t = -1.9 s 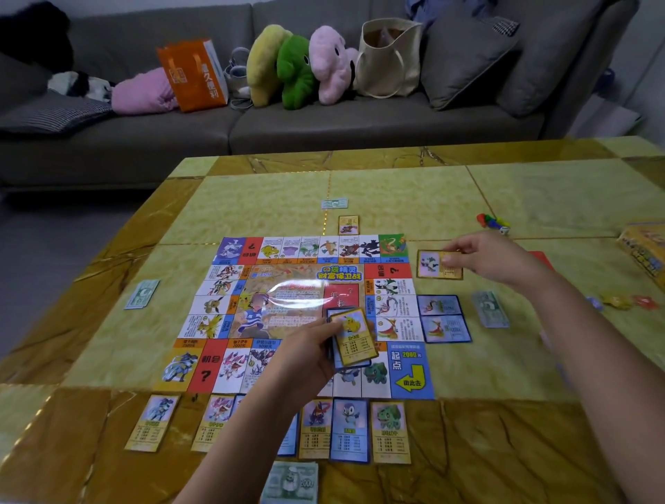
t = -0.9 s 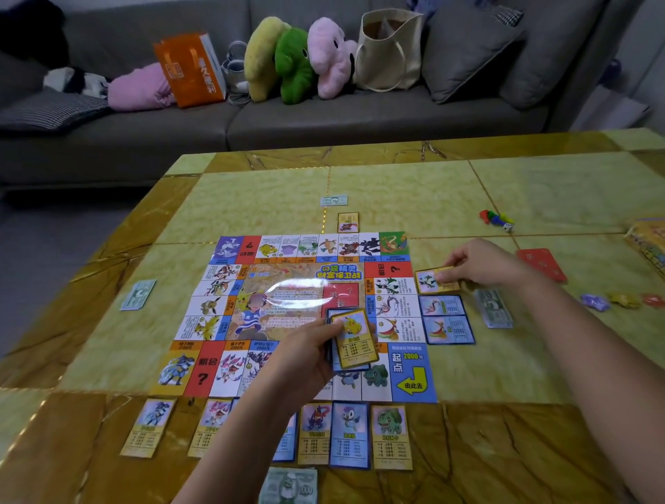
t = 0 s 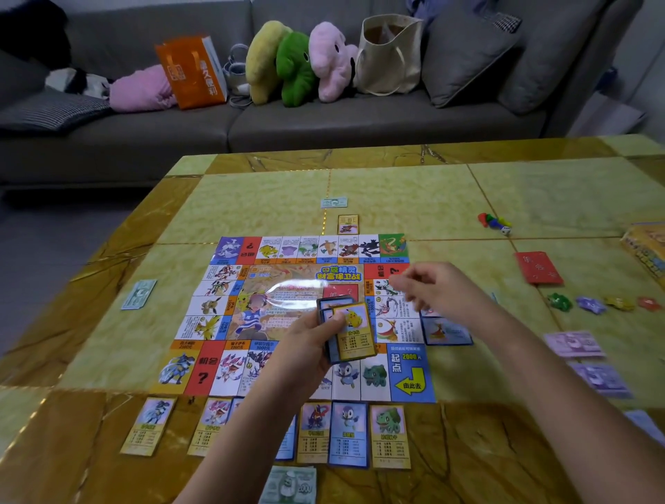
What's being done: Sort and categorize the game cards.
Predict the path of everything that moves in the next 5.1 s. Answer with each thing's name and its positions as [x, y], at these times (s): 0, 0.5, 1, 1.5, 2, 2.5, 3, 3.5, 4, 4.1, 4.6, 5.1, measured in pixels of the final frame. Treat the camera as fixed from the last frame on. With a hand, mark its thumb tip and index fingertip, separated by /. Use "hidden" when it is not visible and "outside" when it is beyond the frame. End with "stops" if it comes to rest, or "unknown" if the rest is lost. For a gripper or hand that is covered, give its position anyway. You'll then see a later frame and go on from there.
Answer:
stack of game cards: [344, 329] [339, 324] [287, 295] [242, 285] [229, 288] [234, 289] [243, 291] [240, 289] [245, 285] [246, 287] [276, 291] [272, 294]
yellow card with yellow duck: [354, 331] [369, 323] [339, 273] [284, 209] [277, 224] [276, 225] [279, 226] [274, 226] [269, 225] stops
blue card with black creature: hidden [342, 328] [289, 295] [237, 280] [221, 282] [226, 285] [234, 287] [229, 285] [249, 280] [258, 282] [313, 259] [374, 201]
left hand: [344, 315]/[357, 313] [339, 312]/[354, 310] [278, 285]/[292, 273] [233, 272]/[247, 262] [221, 276]/[234, 266] [225, 277]/[238, 271] [229, 285]/[244, 278] [230, 285]/[243, 276] [252, 277]/[258, 266] [261, 280]/[268, 271] [269, 286]/[282, 277] [267, 287]/[277, 279]
right hand: [386, 279]/[396, 292] [362, 325]/[368, 333] [344, 278]/[343, 278] [288, 202]/[293, 208] [277, 221]/[279, 212] [278, 220]/[279, 214] [280, 222]/[283, 216] [271, 215]/[282, 213] [257, 264]/[262, 278] [263, 285]/[264, 281] [320, 258]/[317, 257] [383, 193]/[382, 194]

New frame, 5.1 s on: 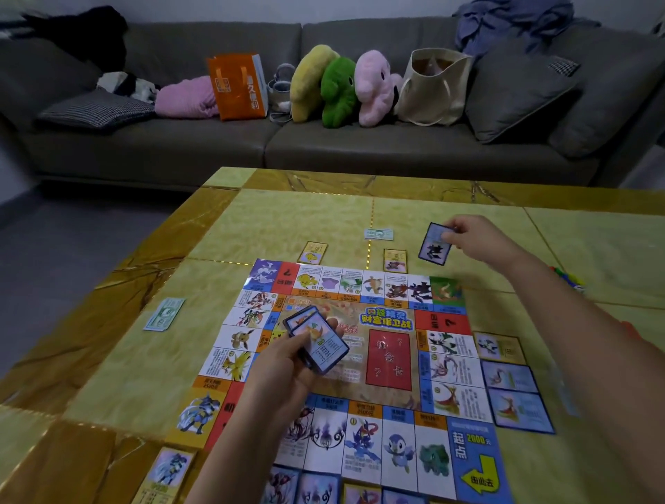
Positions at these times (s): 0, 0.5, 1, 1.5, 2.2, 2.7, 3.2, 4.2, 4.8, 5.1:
stack of game cards: [317, 339] [310, 337] [310, 337] [283, 327] [283, 323] [289, 325] [297, 330] stops
blue card with black creature: [436, 243] [420, 261] [415, 263] stops
blue card with small orange creature: [321, 342] [314, 339] [314, 339] [285, 328] [286, 324] [318, 298] [375, 231] [370, 256] stops
left hand: [313, 331]/[324, 321] [303, 329]/[317, 316] [303, 327]/[317, 317] [278, 319]/[297, 309] [275, 316]/[289, 308] [279, 313]/[297, 307] [277, 323]/[303, 310] [292, 324]/[312, 315] [290, 323]/[310, 316] [288, 325]/[307, 317]
right hand: [442, 233]/[439, 233] [420, 259]/[421, 252] [419, 243]/[421, 241] [302, 253]/[312, 239] [304, 224]/[303, 239] [320, 292]/[325, 303] [376, 222]/[373, 216] [363, 260]/[363, 243] [368, 263]/[362, 245] [368, 263]/[361, 243]

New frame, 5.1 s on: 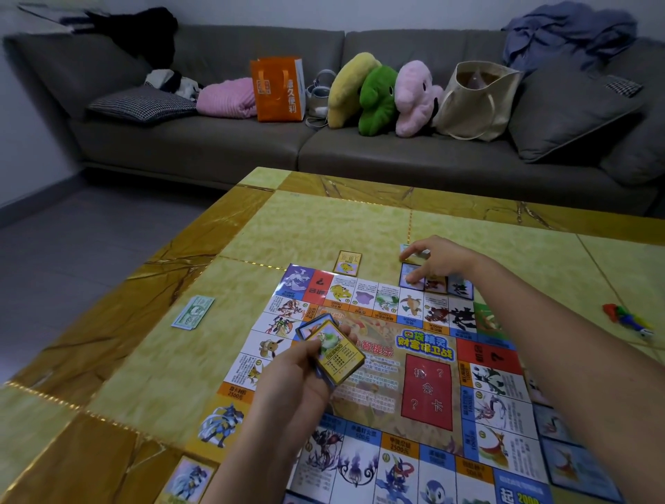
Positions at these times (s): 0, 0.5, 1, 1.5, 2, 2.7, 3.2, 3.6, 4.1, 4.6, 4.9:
stack of game cards: [331, 349] [328, 358] [331, 358] [333, 355] [343, 340] [338, 339] [326, 335] [324, 338] [326, 339] [331, 340] [341, 341]
yellow card with pale green creature: [336, 351] [332, 361] [335, 362] [337, 359] [352, 345] [398, 312] [396, 255] [382, 267] [388, 271] stops
blue card with orange dragon: hidden hidden hidden hidden hidden [351, 339] [337, 337] [336, 338] [338, 340] [349, 346] [381, 362]
left hand: [323, 341]/[343, 333] [322, 345]/[337, 346] [325, 348]/[336, 348] [328, 347]/[338, 345] [341, 330]/[355, 322] [333, 331]/[341, 327] [318, 329]/[325, 331] [319, 330]/[325, 332] [319, 331]/[325, 332] [334, 331]/[337, 323] [354, 339]/[366, 333]
right hand: [405, 279]/[398, 258] [405, 279]/[399, 258] [388, 337]/[405, 324] [388, 358]/[401, 338] [368, 328]/[373, 330] [398, 322]/[393, 319] [397, 247]/[397, 238] [382, 265]/[385, 251] [386, 268]/[385, 254] [360, 280]/[358, 298] [374, 348]/[394, 366]

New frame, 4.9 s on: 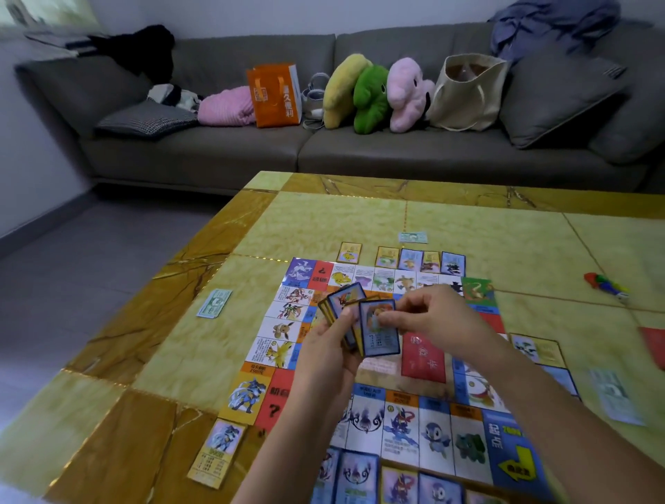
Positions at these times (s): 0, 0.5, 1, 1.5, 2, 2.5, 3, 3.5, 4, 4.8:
stack of game cards: [344, 313] [371, 370] [395, 407] [428, 335] [400, 325] [401, 320] [417, 327] [417, 325] [410, 323] [405, 321]
blue card with orange dragon: [379, 327] [440, 377] [543, 415] [544, 345] [515, 259] [481, 263] stops
yellow card with red and white creature: hidden [385, 377] [410, 417] [442, 344] [412, 330] [414, 324] [432, 333] [432, 332] [426, 328] [420, 326]
blue card with yellow and red creature: hidden [360, 349] [381, 381] [417, 311] [387, 305] [388, 300] [405, 306] [405, 304] [398, 301] [392, 298]
left hand: [355, 310]/[366, 305] [371, 359]/[370, 352] [396, 400]/[398, 392] [424, 323]/[443, 332] [396, 313]/[406, 314] [397, 308]/[409, 308] [415, 314]/[427, 317] [415, 314]/[428, 316] [408, 310]/[420, 312] [402, 308]/[414, 310]
right hand: [372, 316]/[390, 329] [455, 361]/[442, 373] [559, 401]/[547, 411] [556, 341]/[547, 349] [519, 249]/[515, 255] [478, 258]/[478, 249] [473, 260]/[480, 244] [456, 261]/[468, 253] [444, 264]/[450, 254] [421, 262]/[416, 258]

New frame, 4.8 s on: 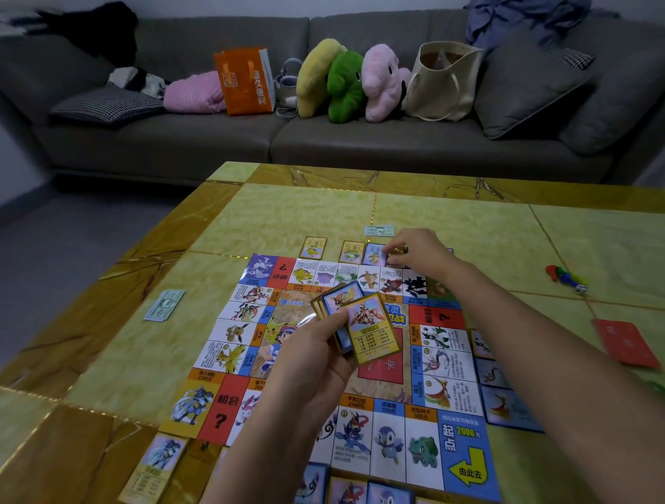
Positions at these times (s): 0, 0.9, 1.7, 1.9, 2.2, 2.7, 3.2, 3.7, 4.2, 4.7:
stack of game cards: [355, 323] [351, 320] [350, 319] [349, 318] [349, 318] [344, 317] [348, 320] [351, 323] [332, 370] [267, 457]
yellow card with red and white creature: [371, 328] [367, 325] [366, 324] [365, 324] [365, 323] [360, 322] [364, 327] [366, 329] [348, 382] [294, 483]
blue card with yellow and red creature: [342, 299] [337, 297] [337, 295] [334, 294] [334, 294] [331, 294] [336, 297] [338, 300] [325, 347] [277, 439]
left hand: [352, 309]/[366, 311] [345, 307]/[360, 309] [344, 307]/[357, 309] [343, 307]/[355, 309] [344, 306]/[357, 308] [340, 305]/[353, 308] [343, 308]/[356, 311] [346, 310]/[359, 312] [330, 359]/[337, 357] [280, 453]/[290, 447]
right hand: [386, 257]/[381, 253] [395, 255]/[385, 249] [396, 257]/[389, 246] [396, 257]/[385, 245] [396, 257]/[384, 246] [430, 228]/[420, 222] [448, 261]/[444, 246] [448, 261]/[444, 247] [406, 325]/[390, 333] [315, 475]/[321, 476]

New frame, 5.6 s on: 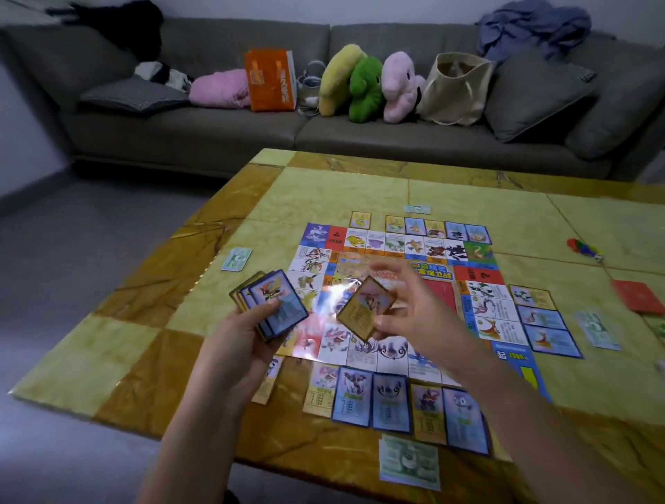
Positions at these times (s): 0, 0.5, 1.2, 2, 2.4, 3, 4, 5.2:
stack of game cards: [270, 304] [240, 282] [232, 284] [241, 277] [247, 279] [285, 297] [261, 296] [212, 289]
yellow card with red and white creature: [366, 308] [312, 239] [275, 249] stops
blue card with yellow and red creature: [279, 302] [246, 281] [237, 282] [247, 276] [252, 278] [318, 301] [367, 291] [262, 270]
left hand: [279, 301]/[277, 297] [250, 279]/[249, 272] [239, 280]/[237, 276] [250, 275]/[247, 272] [250, 280]/[250, 274] [312, 300]/[305, 295] [263, 287]/[275, 281] [214, 282]/[222, 269]
right hand: [373, 320]/[363, 275] [317, 248]/[314, 231] [275, 244]/[284, 242] [281, 246]/[286, 242] [273, 221]/[277, 224] [341, 275]/[326, 285] [384, 288]/[378, 277] [260, 273]/[262, 264]

